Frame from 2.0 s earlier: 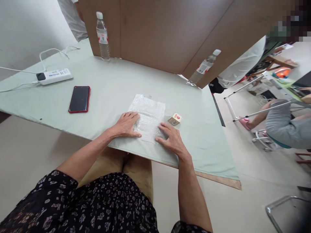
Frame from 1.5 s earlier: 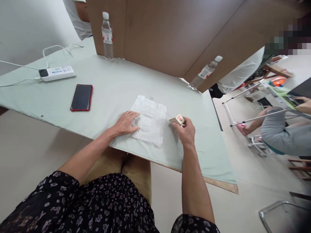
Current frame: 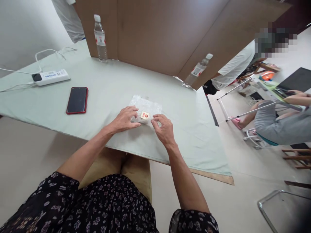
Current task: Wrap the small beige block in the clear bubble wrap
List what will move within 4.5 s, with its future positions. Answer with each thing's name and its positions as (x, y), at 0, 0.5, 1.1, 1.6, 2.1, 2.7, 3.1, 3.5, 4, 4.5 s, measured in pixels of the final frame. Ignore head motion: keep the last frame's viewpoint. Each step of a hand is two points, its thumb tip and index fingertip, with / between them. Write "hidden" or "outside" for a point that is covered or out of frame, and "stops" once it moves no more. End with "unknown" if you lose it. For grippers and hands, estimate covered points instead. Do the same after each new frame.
small beige block: (144, 117) (146, 119) (146, 120) (144, 120) hidden hidden hidden hidden hidden (152, 120)
clear bubble wrap sheet: (145, 113) (145, 110) (145, 112) (145, 111) (143, 110) (144, 110) (144, 110) (145, 109) (150, 110) (152, 115)
left hand: (138, 124)/(137, 120) (144, 114)/(140, 115) (143, 115)/(140, 116) (143, 114)/(140, 116) (131, 113)/(127, 110) (136, 114)/(130, 115) (136, 116)/(134, 115) (138, 116)/(137, 114) (141, 119)/(147, 120) (145, 118)/(146, 120)
right hand: (152, 120)/(151, 122) (151, 114)/(151, 116) (152, 115)/(152, 117) (145, 121)/(143, 118) (142, 120)/(142, 116) (142, 120)/(142, 116) (142, 120)/(141, 116) (141, 120)/(141, 117) (146, 122)/(144, 119) (158, 120)/(165, 116)

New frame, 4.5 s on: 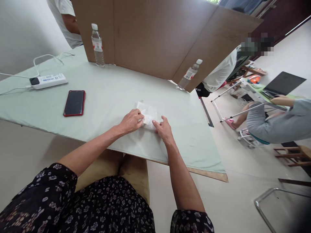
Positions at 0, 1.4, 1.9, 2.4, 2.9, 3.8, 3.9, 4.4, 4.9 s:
small beige block: (148, 121) hidden (142, 117) (143, 120) (144, 122) (142, 120) (142, 121) (140, 120) (142, 118)
clear bubble wrap sheet: (147, 116) (143, 110) (142, 111) (143, 114) (143, 114) (144, 116) stops
left hand: (141, 119)/(142, 120) (141, 120)/(144, 117) (142, 118)/(141, 114) (141, 120)/(143, 116) (140, 120)/(145, 115) (140, 119)/(141, 112) (140, 119)/(140, 108) (142, 120)/(141, 117) (140, 121)/(144, 115)
right hand: (153, 121)/(160, 116) (143, 116)/(148, 109) (141, 122)/(141, 110) (150, 116)/(151, 110) (147, 113)/(145, 109) (143, 111)/(143, 110) (143, 113)/(143, 113) (141, 126)/(140, 118) (146, 114)/(144, 118)

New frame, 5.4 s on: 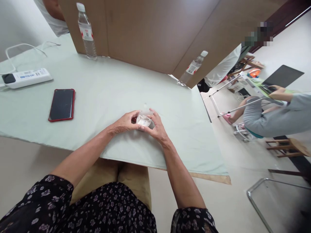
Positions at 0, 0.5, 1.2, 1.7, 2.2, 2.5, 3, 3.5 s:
clear bubble wrap sheet: (143, 120) (143, 121) (141, 123) (141, 123) (139, 123) stops
left hand: (141, 126)/(145, 116) (141, 125)/(145, 119) (141, 123)/(143, 117) (141, 121)/(141, 114) (139, 116)/(140, 113) (137, 115)/(138, 111) stops
right hand: (140, 127)/(142, 118) (141, 127)/(148, 109) (145, 120)/(148, 112) (143, 113)/(145, 109) (143, 119)/(140, 117) (140, 128)/(135, 120) (140, 126)/(135, 122) (138, 126)/(137, 120)

